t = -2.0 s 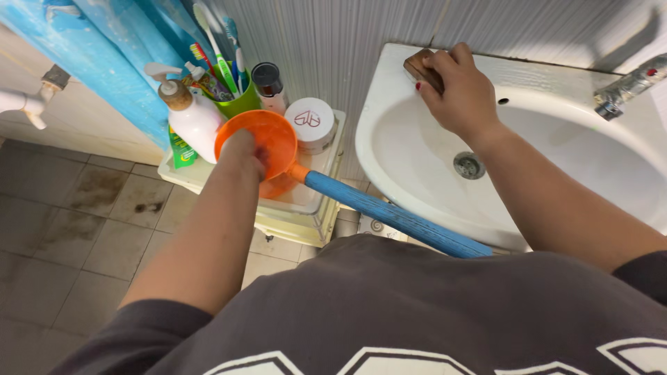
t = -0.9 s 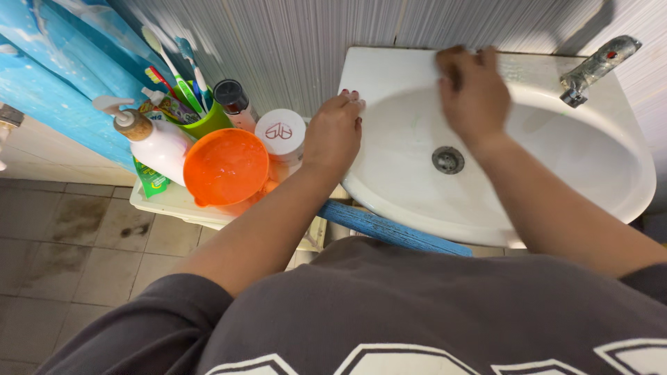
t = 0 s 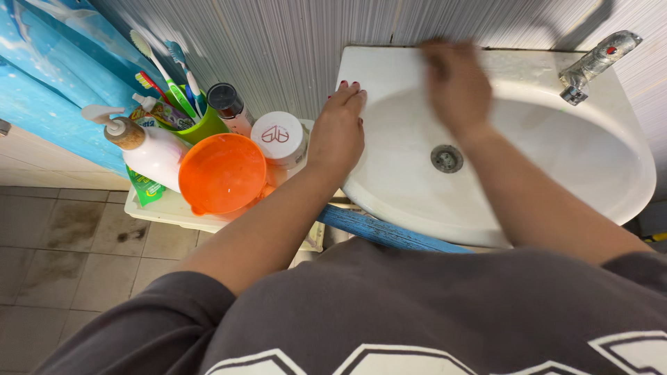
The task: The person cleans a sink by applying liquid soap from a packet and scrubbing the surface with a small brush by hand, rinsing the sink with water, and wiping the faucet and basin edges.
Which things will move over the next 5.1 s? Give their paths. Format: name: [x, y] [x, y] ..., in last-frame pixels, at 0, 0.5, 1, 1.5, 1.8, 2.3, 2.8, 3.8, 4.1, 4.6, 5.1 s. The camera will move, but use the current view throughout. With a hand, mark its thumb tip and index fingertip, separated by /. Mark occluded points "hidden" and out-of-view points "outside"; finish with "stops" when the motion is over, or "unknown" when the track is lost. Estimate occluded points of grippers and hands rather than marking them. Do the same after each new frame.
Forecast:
small wooden scrub brush: [437, 60] [379, 54] [364, 53] [391, 71] [464, 58] [417, 59] [384, 67] [353, 111] [409, 61] [406, 62] [397, 61]
left hand: [353, 119]/[363, 93] [363, 123]/[344, 55] [365, 125]/[346, 55] [362, 128]/[345, 60] [357, 124]/[347, 79] [358, 134]/[320, 87] [353, 140]/[334, 109] [352, 141]/[337, 131] [355, 146]/[328, 107] [362, 131]/[376, 75] [365, 125]/[368, 75]
right hand: [429, 66]/[425, 49] [378, 71]/[372, 55] [363, 73]/[363, 55] [387, 90]/[384, 71] [453, 70]/[456, 52] [411, 73]/[408, 57] [382, 83]/[386, 63] [355, 129]/[351, 109] [408, 77]/[408, 58] [408, 87]/[410, 64] [404, 82]/[403, 61]

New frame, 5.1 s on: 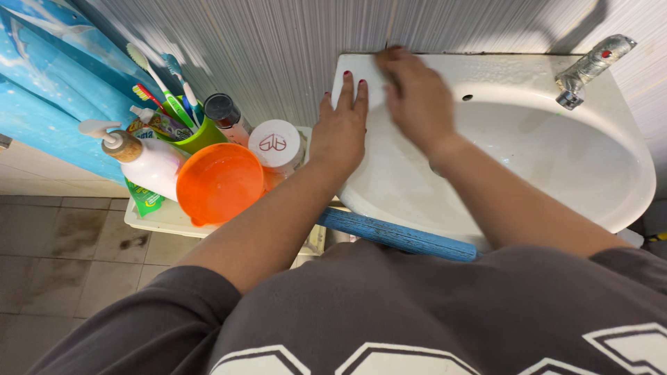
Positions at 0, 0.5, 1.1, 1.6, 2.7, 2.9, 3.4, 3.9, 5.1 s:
small wooden scrub brush: [390, 68] [379, 73] [464, 69] [473, 66] [367, 81] [356, 98] [446, 64] [452, 68] [372, 136]
left hand: [359, 131]/[362, 82] [359, 131]/[359, 82] [360, 130]/[358, 82] [357, 130]/[356, 84] [358, 148]/[333, 107] [357, 146]/[334, 109] [357, 146]/[344, 106] [348, 145]/[351, 100] [350, 121]/[356, 93]
right hand: [397, 87]/[396, 67] [384, 96]/[385, 76] [455, 84]/[460, 57] [463, 84]/[468, 54] [368, 103]/[366, 64] [365, 120]/[363, 84] [445, 75]/[435, 58] [447, 87]/[449, 59] [367, 129]/[380, 137]

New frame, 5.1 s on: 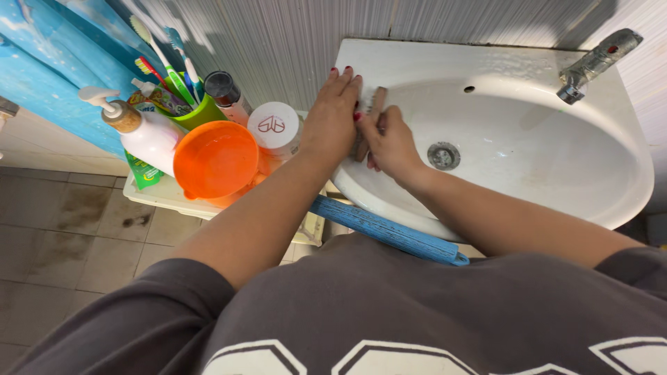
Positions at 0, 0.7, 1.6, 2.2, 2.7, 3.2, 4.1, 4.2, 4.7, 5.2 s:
small wooden scrub brush: [370, 123] [376, 126] [372, 167] [439, 204] [419, 184] [388, 159] [400, 180] [456, 181] [373, 171] [369, 149]
left hand: [348, 106]/[356, 77] [352, 105]/[358, 77] [348, 104]/[356, 82] [348, 100]/[354, 79] [354, 116]/[355, 72] [354, 122]/[356, 75] [350, 122]/[366, 83] [345, 115]/[365, 83] [338, 108]/[344, 87] [346, 95]/[349, 90]
right hand: [364, 115]/[378, 125] [378, 116]/[375, 125] [361, 155]/[376, 157] [418, 194]/[433, 195] [404, 177]/[413, 164] [385, 161]/[394, 153] [380, 164]/[396, 166] [416, 173]/[437, 174] [373, 188]/[378, 164] [369, 170]/[378, 148]

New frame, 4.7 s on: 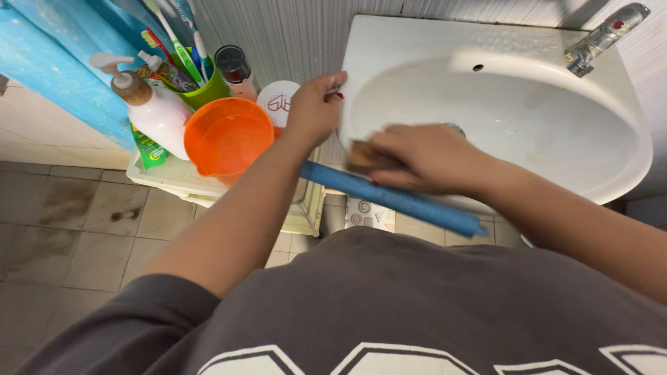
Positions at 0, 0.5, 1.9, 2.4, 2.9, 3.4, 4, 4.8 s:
small wooden scrub brush: [373, 159] [368, 137] [492, 180] [470, 189] [459, 183] [474, 180] [500, 189] [582, 205]
left hand: [336, 96]/[342, 75] [344, 82]/[347, 78] [402, 184]/[406, 162] [404, 190]/[415, 169] [390, 171]/[399, 156] [391, 147]/[384, 148] [390, 143]/[385, 148] [452, 191]/[431, 184]
right hand: [373, 177]/[378, 152] [368, 159]/[377, 137] [474, 173]/[459, 163] [465, 192]/[458, 178] [446, 179]/[450, 167] [456, 185]/[464, 180] [501, 209]/[519, 188] [538, 210]/[565, 204]

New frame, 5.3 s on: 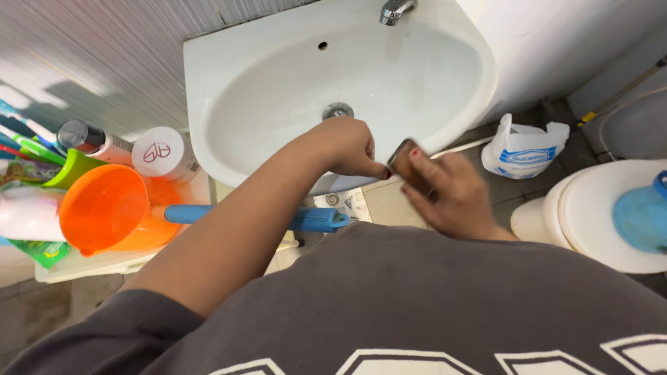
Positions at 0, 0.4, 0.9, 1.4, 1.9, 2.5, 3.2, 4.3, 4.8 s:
small wooden scrub brush: [413, 168] [434, 151] [501, 90] [452, 41] [451, 22] [456, 1] [501, 60] [496, 40] [453, 43]
chrome swivel faucet: [397, 7] [397, 7] [397, 7] [397, 7] [397, 7] [397, 7] [397, 7] [452, 24] [415, 22]
left hand: [384, 177]/[360, 166] [395, 178]/[391, 156] [390, 184]/[376, 164] [388, 191]/[383, 170] [410, 193]/[421, 167] [460, 93]/[455, 65] [461, 85]/[446, 47] [454, 25]/[431, 32] [386, 6]/outside
right hand: [415, 185]/[425, 153] [437, 171]/[444, 140] [490, 102]/[500, 85] [456, 53]/[461, 32] [451, 43]/[458, 25] [454, 14]/outside [505, 79]/[503, 52] [493, 62]/[485, 32] [463, 66]/[451, 40]

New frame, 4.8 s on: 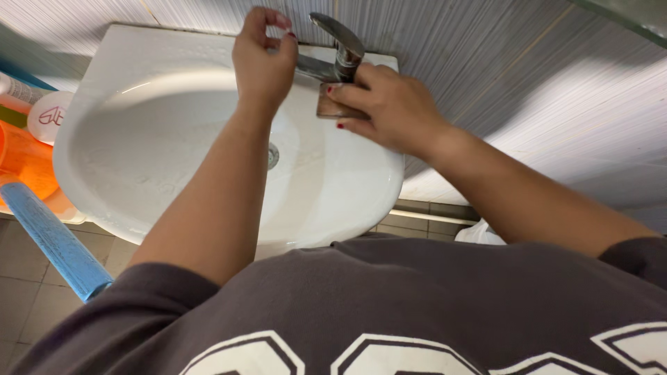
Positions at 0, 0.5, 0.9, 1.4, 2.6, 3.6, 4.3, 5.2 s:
small wooden scrub brush: [343, 102] [339, 106] [358, 98] [408, 71] [336, 138] [287, 107] [312, 31] [279, 26]
chrome swivel faucet: [332, 65] [330, 61] [335, 62] [331, 69] [332, 68] [356, 60] stops
left hand: [291, 38]/[285, 26] [291, 18]/[283, 33] [296, 21]/[288, 43] [288, 20]/[288, 44] [296, 62]/[299, 96] [288, 26]/[286, 46] [169, 78]/[164, 24] [163, 79]/[171, 32]
right hand: [349, 129]/[340, 98] [344, 123]/[332, 97] [361, 122]/[352, 89] [395, 80]/[404, 57] [331, 151]/[332, 152] [293, 141]/[272, 104] [306, 65]/[314, 27] [283, 56]/[284, 18]

